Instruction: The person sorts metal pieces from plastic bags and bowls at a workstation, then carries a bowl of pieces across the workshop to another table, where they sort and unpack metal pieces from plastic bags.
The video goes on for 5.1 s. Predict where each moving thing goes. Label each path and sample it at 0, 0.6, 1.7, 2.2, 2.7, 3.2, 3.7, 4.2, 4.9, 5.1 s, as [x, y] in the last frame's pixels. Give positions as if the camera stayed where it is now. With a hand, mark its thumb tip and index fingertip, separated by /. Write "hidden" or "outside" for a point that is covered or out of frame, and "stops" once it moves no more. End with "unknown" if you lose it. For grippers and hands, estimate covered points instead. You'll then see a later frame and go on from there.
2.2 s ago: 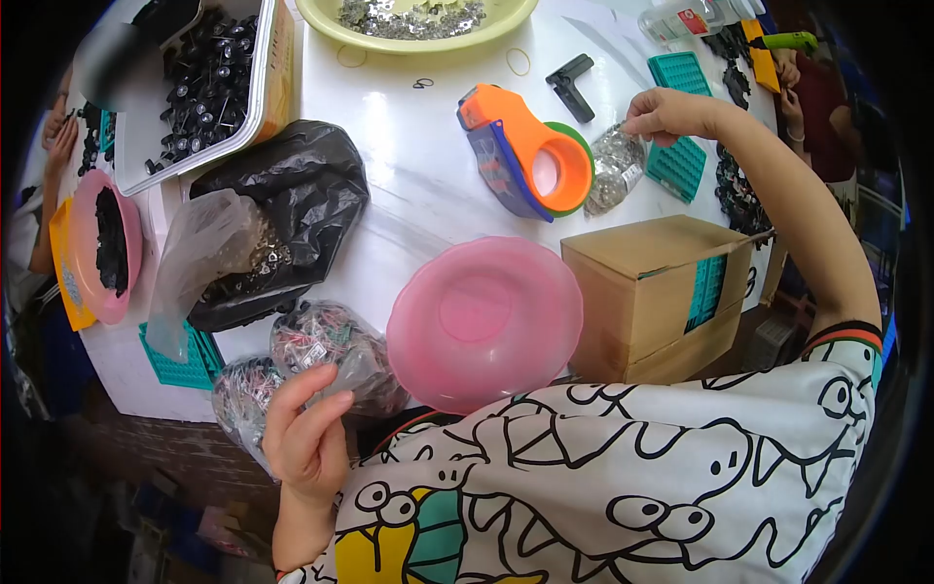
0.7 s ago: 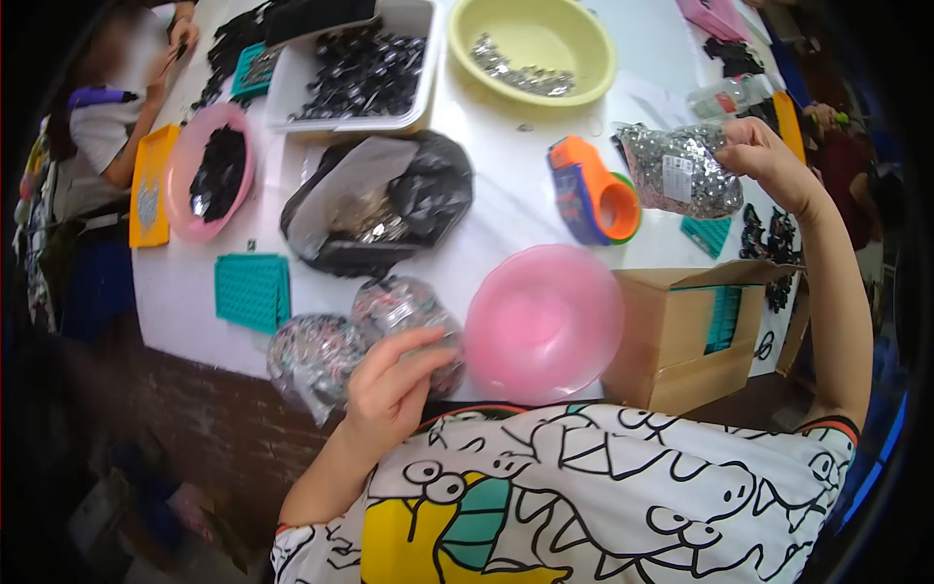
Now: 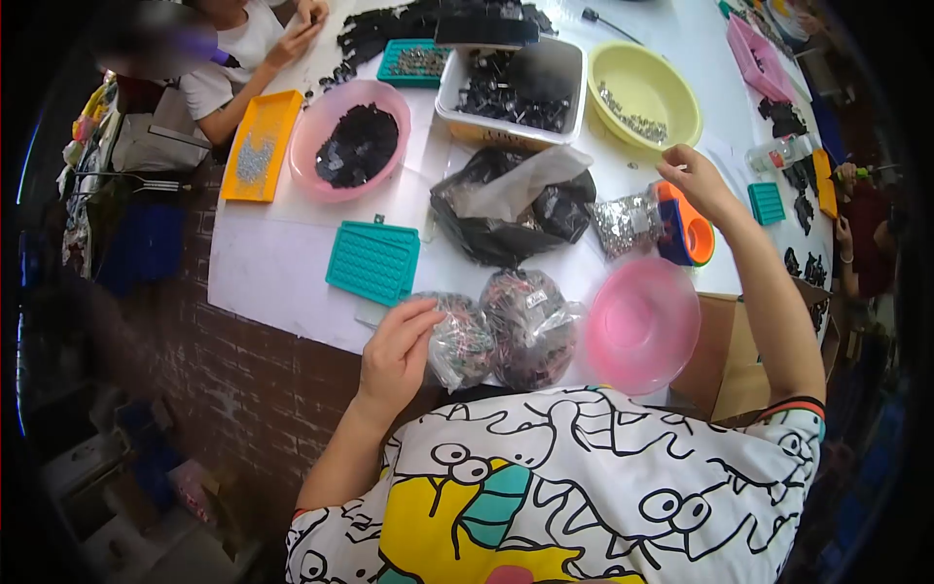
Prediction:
large translucent bag with metal pieces: [518, 190] [518, 190] [557, 180] [460, 160] [375, 133] [327, 164] [343, 170] [413, 165] [459, 184] [506, 184]
black plastic bag of metal pieces: [511, 212] [511, 212] [511, 212] [518, 209] [490, 213] [512, 209] [497, 211] [528, 201] stops
left hand: [427, 328]/[438, 314] [354, 379]/[358, 364] [485, 239]/[450, 174] [429, 159]/[443, 153] [308, 145]/[324, 129] [258, 187]/[273, 171] [266, 189]/[287, 172] [326, 167]/[353, 151] [395, 203]/[394, 156] [446, 207]/[452, 173]
right hand: [659, 166]/[666, 158] [661, 116]/[651, 129] [668, 156]/[659, 156] [592, 188]/[604, 184] [543, 197]/[567, 169] [595, 145]/[593, 146] [602, 149]/[603, 137] [533, 185]/[467, 196] [541, 185]/[512, 174] [576, 173]/[550, 165]

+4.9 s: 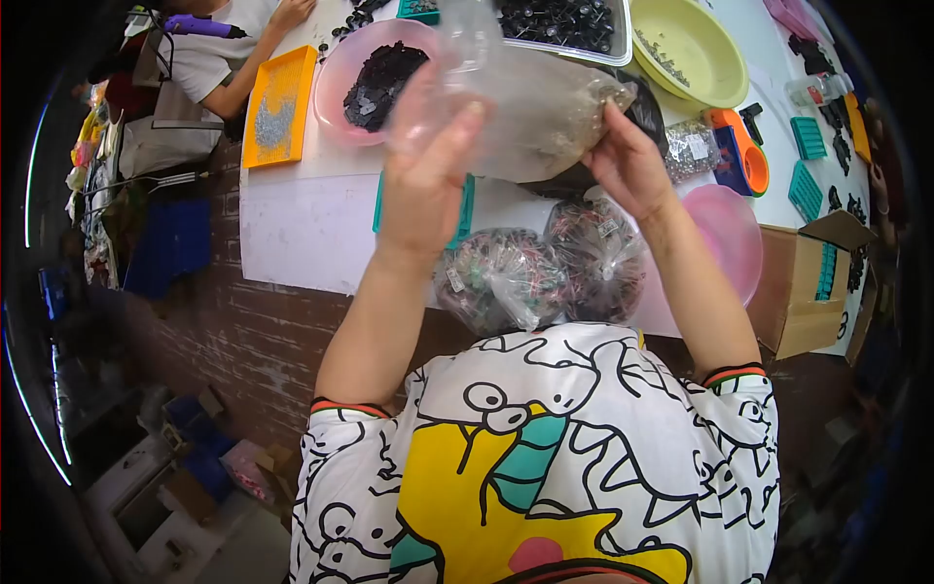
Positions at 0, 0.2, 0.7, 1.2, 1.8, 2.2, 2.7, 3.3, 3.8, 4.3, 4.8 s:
large translucent bag with metal pieces: [522, 105] [577, 102] [635, 117] [718, 182] [725, 213] [684, 99] [691, 103] [697, 112] [690, 105] [690, 117] [698, 143]
black plastic bag of metal pieces: [630, 117] [630, 117] [630, 117] [630, 117] [575, 139] [582, 149] [581, 148] [594, 145] stops
left hand: [473, 114]/[458, 68] [530, 119]/[527, 84] [608, 130]/[609, 96] [735, 291]/[774, 258] [552, 197]/[568, 189] [539, 231]/[566, 227] [574, 216]/[575, 205] [572, 156]/[570, 144] [551, 129]/[565, 128] [555, 128]/[573, 130] [547, 119]/[571, 124]
right hand: [612, 103]/[578, 93] [642, 93]/[612, 86] [675, 115]/[642, 103] [669, 214]/[701, 146] [748, 207]/[727, 182] [683, 104]/[667, 88] [702, 110]/[682, 88] [703, 112]/[681, 94] [695, 107]/[675, 93] [700, 116]/[682, 100] [713, 137]/[691, 119]

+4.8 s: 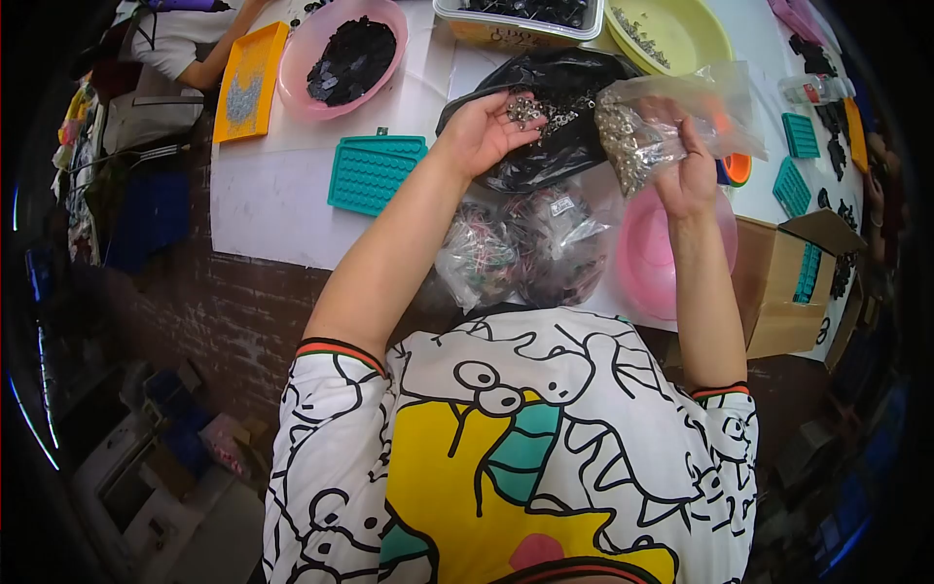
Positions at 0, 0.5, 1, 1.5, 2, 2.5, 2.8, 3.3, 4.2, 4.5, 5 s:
large translucent bag with metal pieces: [668, 123] [685, 152] [648, 128] [523, 114] [540, 111] [528, 110] [530, 112] [531, 114] [534, 108] [503, 122] [556, 166]
left hand: [502, 93]/[529, 98] [517, 104]/[519, 96] [501, 76]/[510, 74] [495, 115]/[483, 73] [493, 133]/[470, 72] [490, 133]/[462, 68] [482, 135]/[456, 74] [468, 104]/[438, 72] [513, 169]/[465, 83] [534, 146]/[515, 98] [578, 188]/[582, 161]
right hand: [685, 118]/[662, 97] [708, 149]/[686, 122] [656, 117]/[627, 99] [576, 122]/[583, 73] [549, 139]/[550, 133] [551, 146]/[548, 129] [614, 120]/[605, 50] [605, 135]/[618, 62] [562, 151]/[598, 94] [526, 148]/[504, 115] [555, 213]/[604, 124]

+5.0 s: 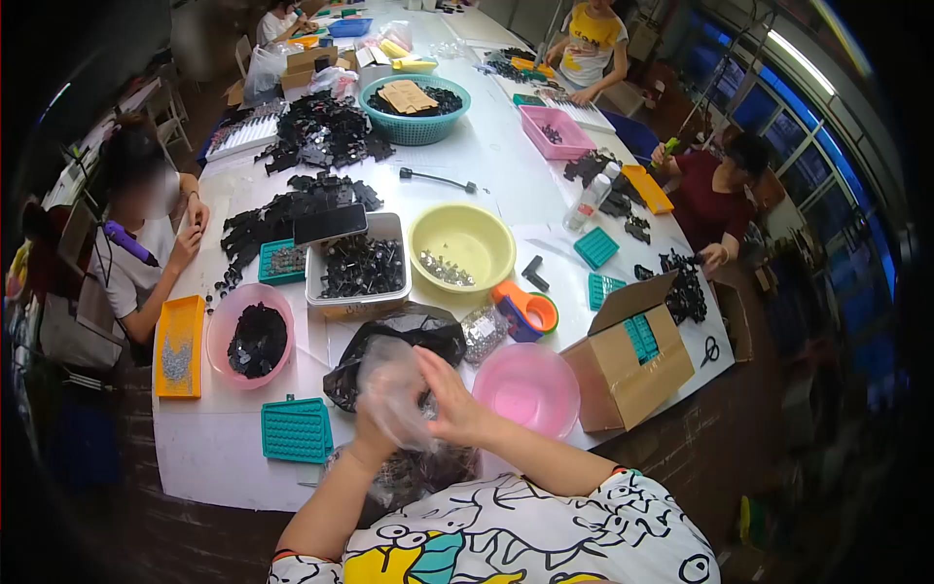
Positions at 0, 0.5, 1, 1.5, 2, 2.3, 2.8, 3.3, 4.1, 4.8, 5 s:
large translucent bag with metal pieces: [397, 391] [466, 360] [425, 421] [433, 412] [472, 441] [461, 439] [455, 414] [448, 302] stops
left hand: [415, 399]/[410, 383] [491, 431]/[455, 370] [462, 437]/[456, 418] [459, 437]/[457, 417] [472, 454]/[461, 432] [456, 437]/[452, 431] [463, 406]/[438, 382] [366, 443]/[346, 427] [357, 505]/[335, 490] [430, 489]/[424, 475] [429, 492]/[424, 477]
right hand: [407, 418]/[412, 358] [460, 392]/[449, 376] [450, 435]/[433, 415] [481, 444]/[445, 450] [493, 447]/[474, 428] [482, 432]/[449, 430] [481, 429]/[447, 393] [463, 297]/[453, 279] [491, 324]/[487, 304] [499, 318]/[498, 301] [492, 271]/[489, 279]

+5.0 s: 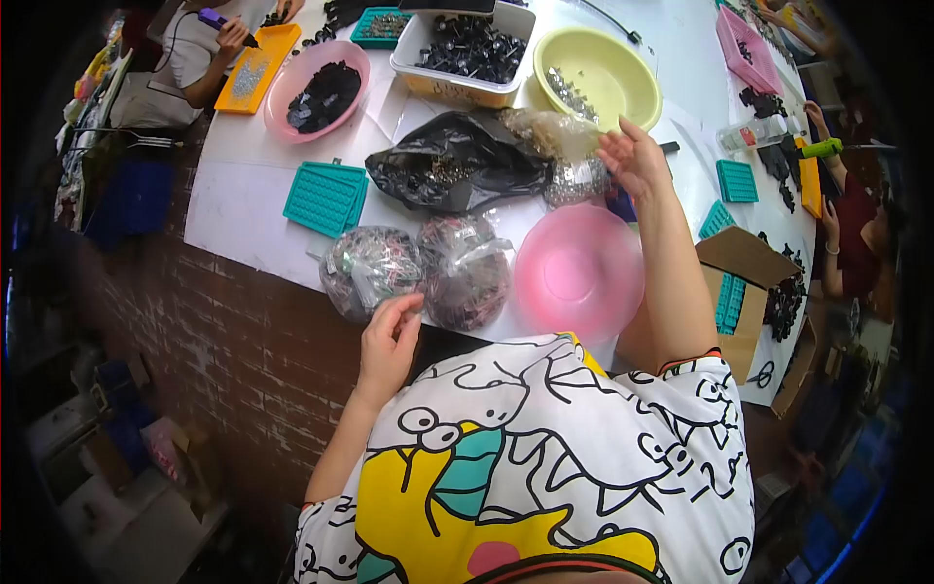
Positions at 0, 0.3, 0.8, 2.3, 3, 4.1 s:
yellow bowl of metal pieces: [597, 82] [597, 82] [600, 72] [219, 317] [236, 288] [190, 267]
left hand: [415, 319]/[418, 299] [403, 324]/[405, 305] [375, 360]/[376, 342] [258, 349]/[238, 324] [228, 332]/[210, 310] [205, 316]/[212, 307]
right hand: [621, 117]/[613, 126] [618, 122]/[608, 127] [614, 114]/[609, 118] [260, 348]/[263, 333] [279, 324]/[281, 313] [355, 282]/[352, 263]

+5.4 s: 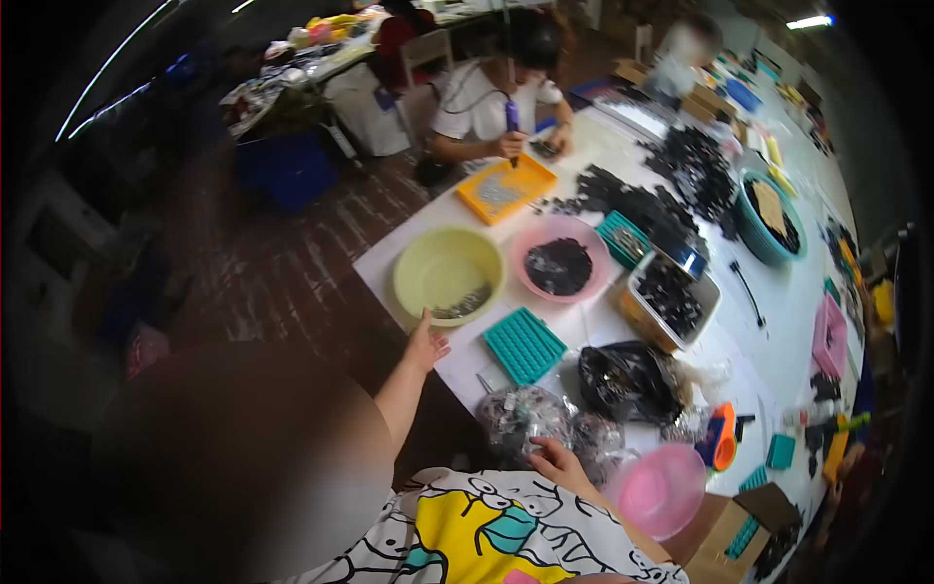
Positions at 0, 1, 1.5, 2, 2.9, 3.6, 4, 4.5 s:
yellow bowl of metal pieces: [448, 276] [451, 274] [452, 273] [323, 207] [310, 58] [328, 70] [350, 57] [363, 54]
left hand: [428, 309]/[438, 321] [43, 250]/[97, 167] [205, 280]/[221, 268] [254, 327]/[255, 330] [283, 154]/[285, 154] [263, 195]/[262, 197] [284, 150]/[285, 152] [315, 113]/[315, 114]
right hand: [531, 459]/[531, 441] [440, 339]/[433, 347] [455, 314]/[454, 312] [331, 224]/[332, 227] [314, 63]/[315, 65] [330, 73]/[333, 75] [353, 61]/[356, 62] [368, 57]/[367, 60]

